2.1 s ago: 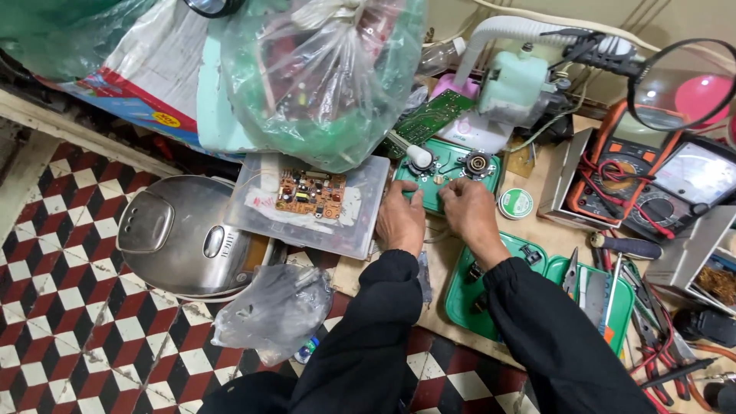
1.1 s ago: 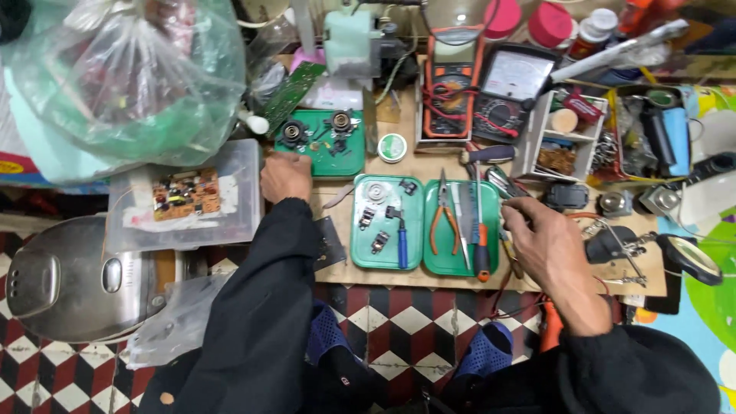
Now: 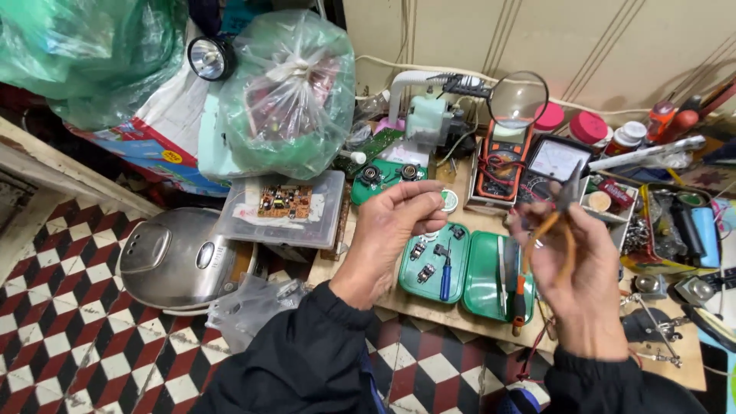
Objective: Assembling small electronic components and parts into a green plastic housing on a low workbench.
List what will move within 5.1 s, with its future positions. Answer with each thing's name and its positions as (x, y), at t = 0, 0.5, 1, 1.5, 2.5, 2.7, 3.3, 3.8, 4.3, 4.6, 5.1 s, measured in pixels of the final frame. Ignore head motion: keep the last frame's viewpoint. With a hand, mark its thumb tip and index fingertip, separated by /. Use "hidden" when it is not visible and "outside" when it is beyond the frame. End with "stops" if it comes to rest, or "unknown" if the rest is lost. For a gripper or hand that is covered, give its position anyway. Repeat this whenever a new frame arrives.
orange-handled needle-nose pliers: (560, 219) (509, 217) (499, 222) (502, 221) (509, 249) (510, 250) (506, 239) (496, 230) (463, 227) stops
tiny thin metal strip: hidden hidden (477, 174) (477, 177) (474, 204) (474, 205) (471, 196) (459, 187) (449, 180) stops
left hand: (434, 200)/(439, 188) (469, 174)/(478, 170) (467, 173)/(477, 170) (465, 178)/(477, 176) (464, 200)/(481, 200) (462, 199)/(480, 199) (460, 197)/(480, 192) (438, 177)/(446, 175) (437, 175)/(438, 175) (438, 179)/(440, 178) (440, 183)/(438, 180)
right hand: (573, 207)/(556, 187) (496, 231)/(498, 234) (489, 231)/(486, 204) (490, 232)/(490, 200) (490, 257)/(490, 250) (491, 257)/(490, 248) (487, 247)/(490, 248) (482, 233)/(469, 244) (455, 229)/(439, 245) (456, 225)/(439, 243) (457, 222)/(448, 248)

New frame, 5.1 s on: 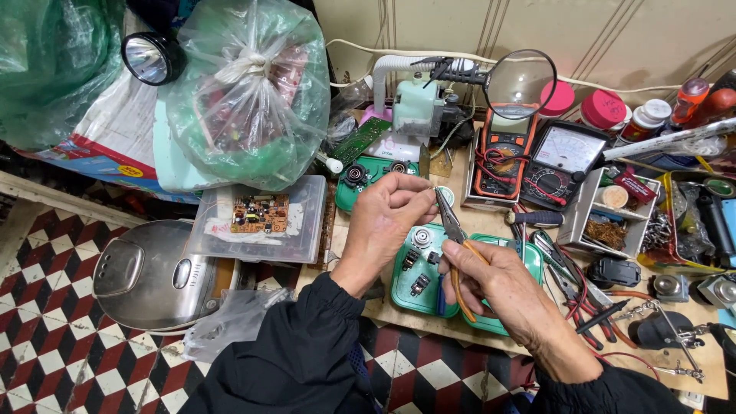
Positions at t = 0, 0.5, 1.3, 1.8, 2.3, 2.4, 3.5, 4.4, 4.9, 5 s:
orange-handled needle-nose pliers: (459, 243) (459, 236) (503, 211) (497, 202) (491, 208) (494, 209) (481, 261) (478, 284) stops
tiny thin metal strip: (436, 191) (435, 190) (452, 203) (462, 211) (463, 220) (465, 222) hidden hidden hidden hidden
left hand: (430, 198)/(429, 191) (429, 199)/(425, 194) (441, 198)/(440, 193) (456, 210)/(455, 203) (459, 233)/(463, 210) (461, 234)/(463, 213) (439, 259)/(438, 250) (420, 312)/(418, 304) (414, 285)/(402, 270) (411, 283)/(405, 271)
right hand: (453, 244)/(443, 275) (462, 236)/(454, 269) (472, 222)/(470, 229) (474, 207)/(470, 209) (472, 219)/(470, 232) (475, 218)/(470, 232) (466, 255)/(467, 273) (427, 315)/(428, 315) (447, 311)/(447, 310) (449, 310)/(449, 309)

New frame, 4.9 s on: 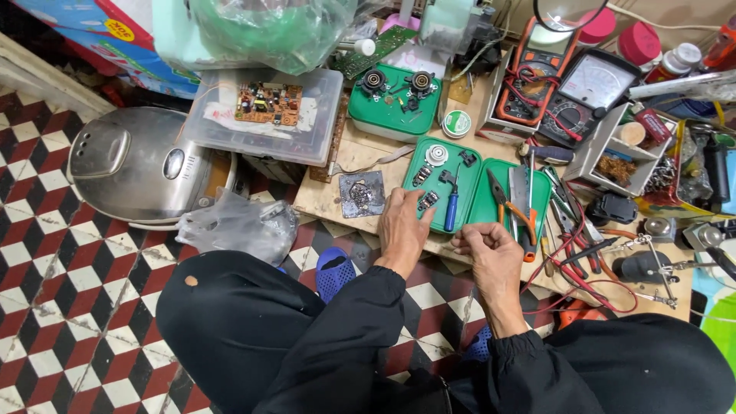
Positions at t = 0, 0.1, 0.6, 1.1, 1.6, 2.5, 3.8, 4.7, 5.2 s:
small black switch with metal contacts: (428, 201) (427, 200) (439, 237) (434, 237) (435, 238) (447, 240) (452, 234) (452, 239) (453, 246)
tiny thin metal strip: hidden hidden (460, 229) (447, 246) (447, 246) hidden hidden hidden hidden
left hand: (432, 207)/(421, 193) (429, 204)/(424, 194) (446, 249)/(433, 231) (436, 247)/(429, 227) (428, 245)/(428, 230) (440, 246)/(443, 234) (445, 241)/(442, 230) (440, 235)/(449, 223) (445, 236)/(453, 230)
right hand: (466, 231)/(465, 231) (469, 230)/(467, 230) (469, 228)/(467, 227) (455, 232)/(455, 231) (450, 234)/(451, 233) (563, 233)/(557, 230) (465, 235)/(465, 234) stops

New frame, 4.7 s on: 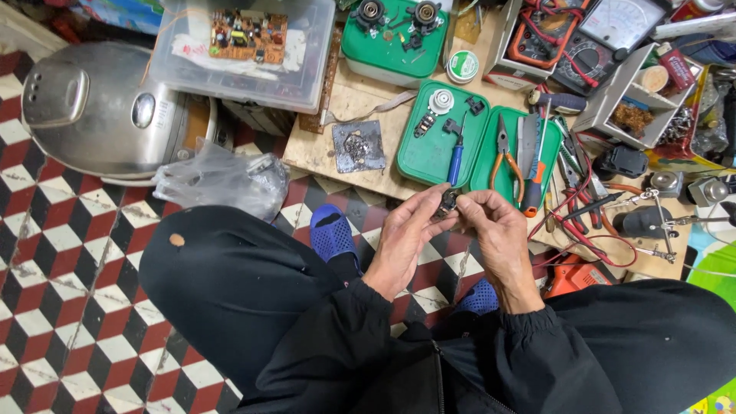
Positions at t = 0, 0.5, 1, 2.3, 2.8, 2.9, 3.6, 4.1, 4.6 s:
small black switch with metal contacts: (447, 201) (448, 208) (450, 211) (457, 227) (455, 227) (459, 224) (447, 159) (448, 166) (452, 170)
left hand: (436, 197)/(445, 184) (441, 198)/(449, 191) (445, 198)/(451, 196) (457, 209)/(465, 208) (456, 210)/(463, 207) (460, 204)/(465, 202) (445, 142)/(450, 145) (446, 151)/(448, 152) (448, 157)/(451, 157)
right hand: (464, 202)/(464, 203) (460, 200)/(461, 202) (466, 200)/(466, 202) (471, 226)/(472, 228) (471, 224)/(473, 228) (475, 215)/(478, 218) (467, 144)/(465, 145) (463, 150)/(463, 150) (469, 154)/(467, 161)

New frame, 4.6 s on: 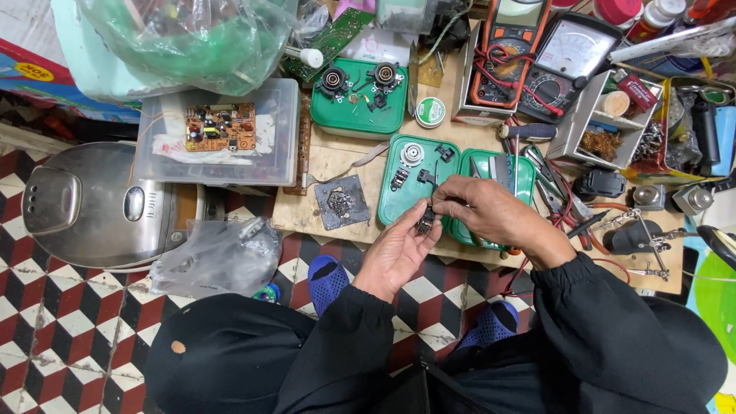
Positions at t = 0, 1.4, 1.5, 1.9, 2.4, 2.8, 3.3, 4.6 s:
left hand: (422, 204)/(426, 201) (407, 201)/(417, 197) (407, 200)/(415, 196) (409, 199)/(418, 192) (415, 201)/(421, 192) (414, 200)/(420, 197) (412, 198)/(423, 199) (421, 194)/(426, 202)
right hand: (439, 205)/(439, 211) (436, 207)/(417, 200) (436, 208)/(416, 200) (437, 206)/(421, 197) (437, 203)/(430, 193) (441, 200)/(432, 198) (442, 201)/(437, 206) (441, 200)/(437, 197)

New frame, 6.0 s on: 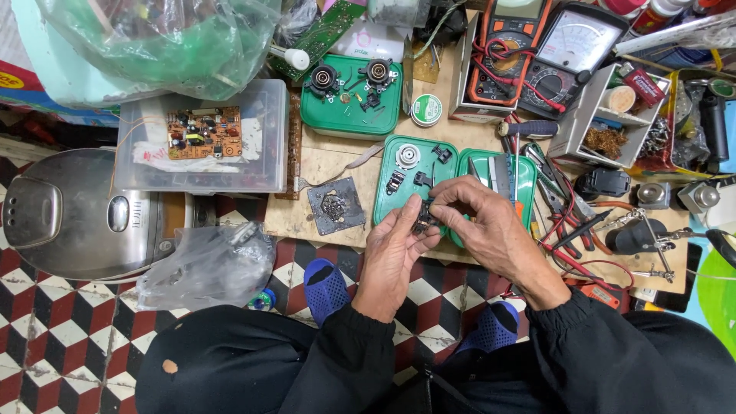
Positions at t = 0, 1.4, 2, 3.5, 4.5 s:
left hand: (415, 199)/(421, 213) (420, 210)/(421, 211) (413, 208)/(411, 200) (413, 213)/(423, 199) (413, 214)/(422, 204)
right hand: (435, 208)/(435, 209) (445, 214)/(438, 213) (438, 221)/(433, 224) (440, 213)/(438, 213) (442, 219)/(439, 219)

